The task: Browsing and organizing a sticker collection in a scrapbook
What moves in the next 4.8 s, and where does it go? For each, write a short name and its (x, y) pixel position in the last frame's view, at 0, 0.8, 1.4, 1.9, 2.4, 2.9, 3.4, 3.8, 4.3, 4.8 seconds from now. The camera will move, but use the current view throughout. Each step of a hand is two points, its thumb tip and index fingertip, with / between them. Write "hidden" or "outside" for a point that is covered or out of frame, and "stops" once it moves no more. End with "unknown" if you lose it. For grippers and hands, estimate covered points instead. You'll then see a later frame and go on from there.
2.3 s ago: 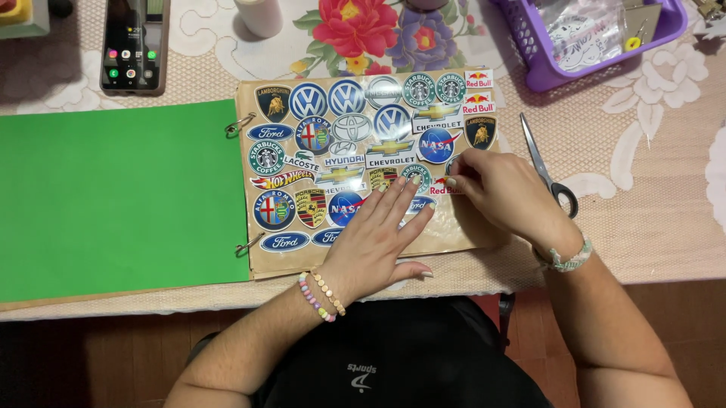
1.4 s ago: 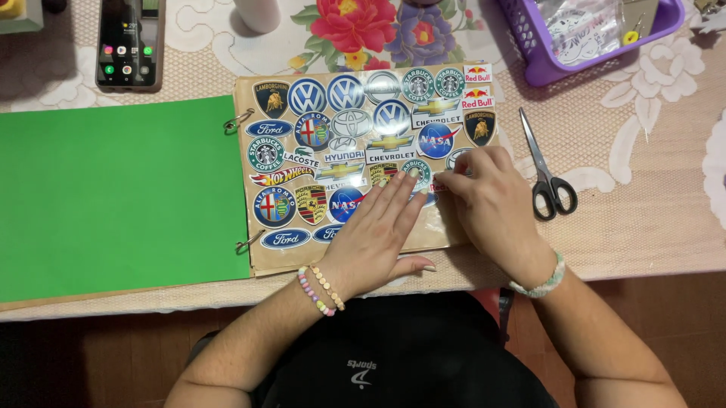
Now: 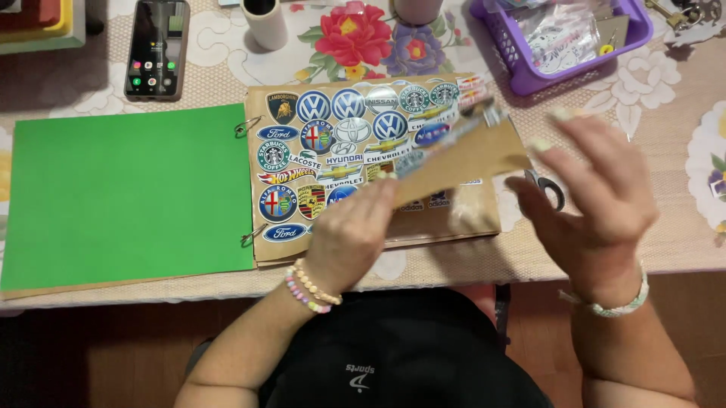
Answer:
brown scrapbook page with car logo stickers: (380, 159) (120, 122) (154, 107) (183, 93) (367, 163) stops
Red Bull sticker: hidden (405, 125) (410, 129) (426, 108) (505, 147) (475, 190) (469, 177) (465, 176) (466, 176) (460, 174)
left hand: (397, 200)/(394, 181) (126, 208)/(146, 217) (178, 185)/(190, 195) (211, 183)/(213, 186) (405, 268)/(393, 232) (433, 267)/(428, 227) (462, 274)/(457, 208) (473, 269)/(457, 201) (473, 274)/(458, 203) (431, 249)/(429, 215)
right hand: (513, 175)/(541, 148) (417, 127)/(419, 110) (427, 117)/(430, 122) (433, 108)/(447, 108) (526, 142)/(527, 134) (491, 182)/(491, 168) (485, 167)/(495, 154) (477, 169)/(485, 155) (485, 187)/(476, 174) (483, 188)/(461, 187)

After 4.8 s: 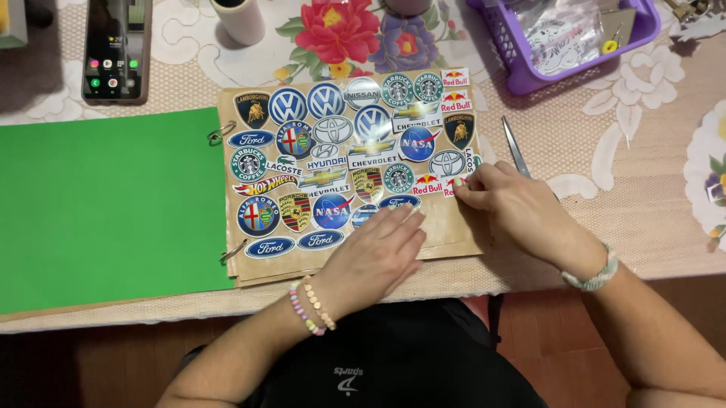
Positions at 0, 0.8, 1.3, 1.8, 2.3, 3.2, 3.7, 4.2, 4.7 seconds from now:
brown scrapbook page with car logo stickers: (352, 176) (362, 177) (251, 98) (91, 116) (100, 110) (187, 121) (352, 169) (359, 161) (354, 156)
brown scrapbook page with Adidas stickers: hidden hidden (362, 168) (347, 177) stops
left hand: (425, 268)/(423, 231) (387, 243)/(394, 232) (241, 193)/(216, 230) (143, 226)/(115, 226) (148, 219)/(133, 237) (253, 234)/(238, 259) (259, 288)/(278, 193) (414, 267)/(399, 208) (352, 230)/(366, 201)
right hand: (480, 201)/(456, 200) (585, 160)/(587, 134) (547, 115)/(551, 87) (433, 130)/(432, 120) (432, 134)/(439, 122) (383, 121)/(383, 97) (392, 144)/(389, 119) (378, 118)/(377, 90) (376, 122)/(375, 94)

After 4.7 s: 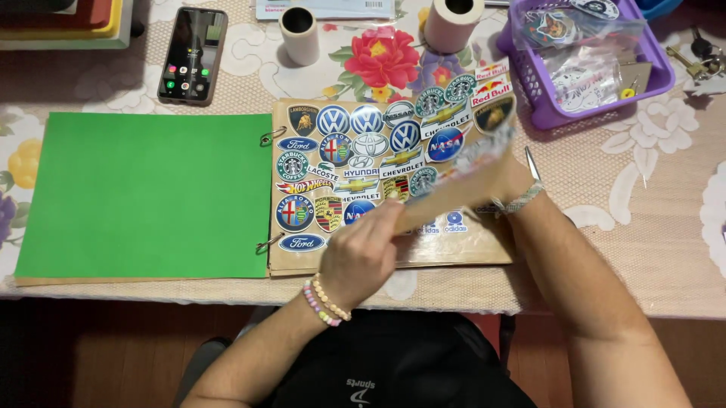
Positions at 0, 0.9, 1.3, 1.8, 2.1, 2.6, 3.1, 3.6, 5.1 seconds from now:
brown scrapbook page with car logo stickers: (391, 168) (130, 146) (120, 153) (124, 153) (123, 153) (386, 182) stops
Lacoste sticker: hidden (293, 181) (293, 181) (292, 180) (300, 154) (585, 135) (456, 216) (459, 220) (461, 225)
left hand: (386, 233)/(402, 208) (149, 227)/(155, 224) (137, 227)/(131, 215) (135, 230)/(127, 215) (158, 229)/(143, 208) (376, 296)/(361, 261) (373, 288)/(365, 260) (372, 284)/(366, 259) (447, 282)/(430, 263)
right hand: (414, 140)/(416, 115) (341, 182)/(340, 168) (306, 182)/(305, 171) (311, 161)/(308, 170) (321, 149)/(332, 151) (595, 137)/(605, 128) (465, 212)/(462, 210) (466, 217)/(466, 211) (607, 224)/outside

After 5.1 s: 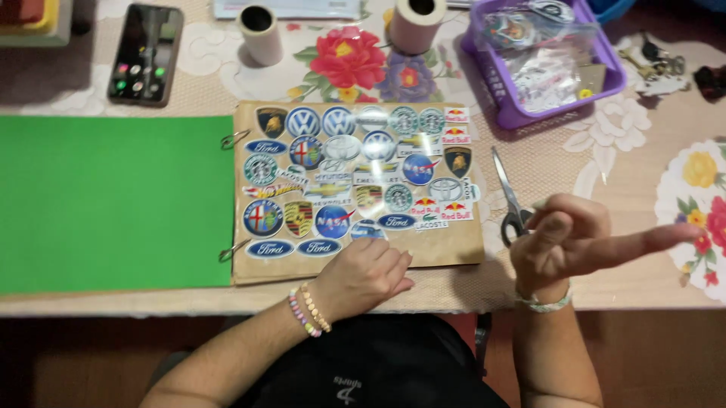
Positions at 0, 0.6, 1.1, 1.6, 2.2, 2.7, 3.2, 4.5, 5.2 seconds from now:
brown scrapbook page with car logo stickers: (356, 187) (359, 196) (276, 126) (122, 120) (114, 138) (211, 123) (356, 189) stops
Red Bull sticker: (359, 172) (359, 172) (359, 172) (359, 172) (361, 171) (417, 126) (473, 148) (395, 237) (394, 233)
left hand: (416, 283)/(400, 265) (404, 261)/(401, 255) (246, 224)/(226, 222) (135, 242)/(116, 260) (108, 250)/(88, 268) (284, 260)/(260, 243) (267, 327)/(254, 274) (400, 307)/(387, 247) (405, 304)/(390, 246)
right hand: (563, 221)/(679, 235) (541, 177)/(565, 142) (505, 231)/(500, 221) (377, 171)/(378, 162) (363, 161)/(368, 160) (417, 131)/(424, 129) (495, 143)/(501, 140) (405, 235)/(410, 207) (404, 275)/(403, 240)

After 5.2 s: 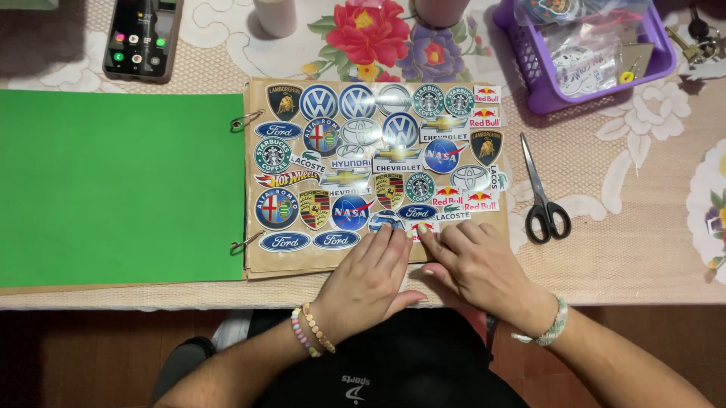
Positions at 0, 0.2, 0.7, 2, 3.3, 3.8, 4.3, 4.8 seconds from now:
brown scrapbook page with car logo stickers: (377, 176) (377, 176) (377, 176) (385, 175) (150, 114) (383, 173) (370, 177) (370, 177)
Red Bull sticker: hidden hidden hidden hidden (461, 145) (610, 87) (476, 228) (461, 227)
left hand: (424, 300)/(409, 240) (433, 301)/(414, 225) (442, 293)/(428, 223) (426, 225)/(445, 198) (187, 236)/(157, 211) (419, 298)/(414, 201) (441, 303)/(445, 263) (449, 308)/(450, 257)
right hand: (424, 270)/(422, 233) (425, 267)/(419, 234) (451, 273)/(468, 218) (565, 225)/(591, 189) (465, 136)/(469, 135) (620, 84)/(631, 78) (477, 223)/(481, 201) (461, 223)/(469, 196)

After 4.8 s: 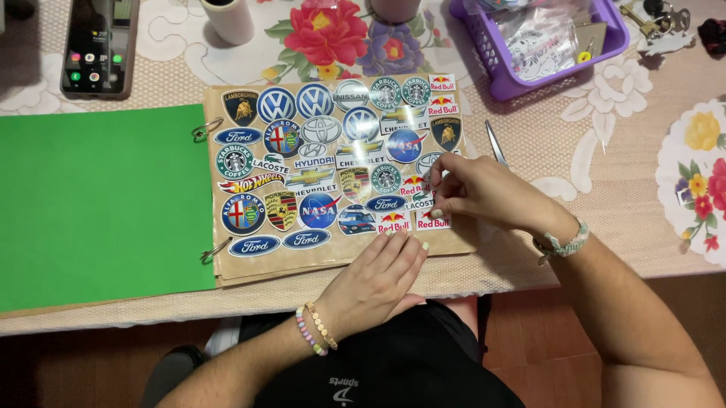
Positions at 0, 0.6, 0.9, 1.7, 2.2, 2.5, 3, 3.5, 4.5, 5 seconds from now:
brown scrapbook page with car logo stickers: (338, 178) (338, 178) (338, 178) (338, 178) (338, 178) (338, 178) (319, 127) (68, 132) (368, 162) (344, 175)
small Red Bull sticker: hidden hidden hidden hidden hidden hidden (468, 136) (454, 134) (502, 105) (474, 197)
left hand: (425, 301)/(423, 250) (426, 301)/(424, 247) (427, 299)/(424, 247) (431, 305)/(425, 246) (417, 266)/(423, 230) (428, 261)/(426, 230) (293, 176)/(279, 158) outside (405, 247)/(385, 206) (435, 284)/(439, 250)
right hand: (432, 216)/(438, 188) (428, 217)/(437, 188) (428, 214)/(436, 187) (433, 234)/(435, 227) (461, 253)/(460, 236) (478, 248)/(470, 241) (532, 136)/(549, 113) (455, 143)/(454, 123) (504, 100)/(504, 97) (483, 201)/(462, 158)

